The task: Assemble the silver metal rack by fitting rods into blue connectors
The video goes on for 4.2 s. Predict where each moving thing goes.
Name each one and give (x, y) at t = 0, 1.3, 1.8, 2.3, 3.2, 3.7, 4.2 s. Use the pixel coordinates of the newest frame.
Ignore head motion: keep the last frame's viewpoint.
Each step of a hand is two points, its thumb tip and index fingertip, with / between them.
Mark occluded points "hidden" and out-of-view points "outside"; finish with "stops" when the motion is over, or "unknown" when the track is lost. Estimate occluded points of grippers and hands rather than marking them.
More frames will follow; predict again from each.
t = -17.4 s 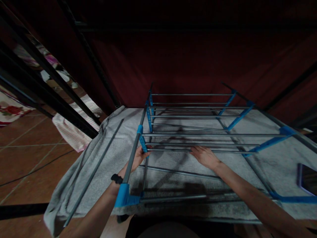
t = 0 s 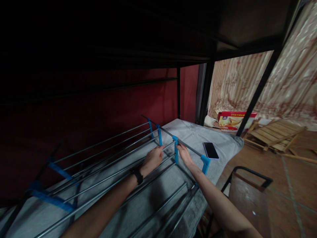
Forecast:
silver metal rack with blue connectors: (129, 169) (127, 170) (125, 175) (128, 172) (126, 172) (126, 172) (121, 179)
silver metal rod: (121, 179) (120, 177) (115, 185) stops
silver metal rod: hidden hidden (119, 198) (121, 194) (117, 196) (117, 196) (123, 191)
left hand: (161, 153)/(165, 147) (162, 152)/(166, 147) (165, 170)/(166, 162) (166, 162)/(171, 156) (165, 160)/(171, 154) (166, 160)/(171, 154) (169, 160)/(173, 158)
right hand: (176, 146)/(172, 141) (177, 148)/(172, 143) (178, 153)/(172, 147) (177, 156)/(173, 151) (177, 156)/(173, 148) (177, 156)/(172, 149) (176, 158)/(174, 152)

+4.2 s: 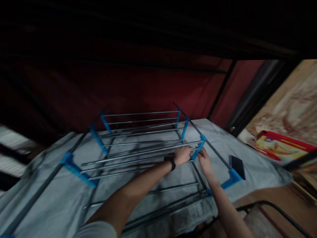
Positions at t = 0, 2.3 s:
silver metal rod: (141, 151) (159, 148)
silver metal rod: (141, 159) (147, 161)
left hand: (190, 153)/(193, 153) (82, 154)/(76, 161)
right hand: (197, 155)/(196, 148) (130, 156)/(123, 156)

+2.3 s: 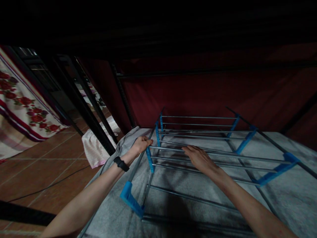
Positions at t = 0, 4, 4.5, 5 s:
silver metal rack with blue connectors: (203, 151) (201, 146) (197, 151) (196, 150)
silver metal rod: (215, 153) (208, 154) stops
left hand: (154, 141)/(150, 146) (160, 125)/(159, 126) unknown
right hand: (187, 153)/(180, 151) (193, 135)/(187, 130) (182, 132)/(176, 129) (181, 132)/(175, 128)

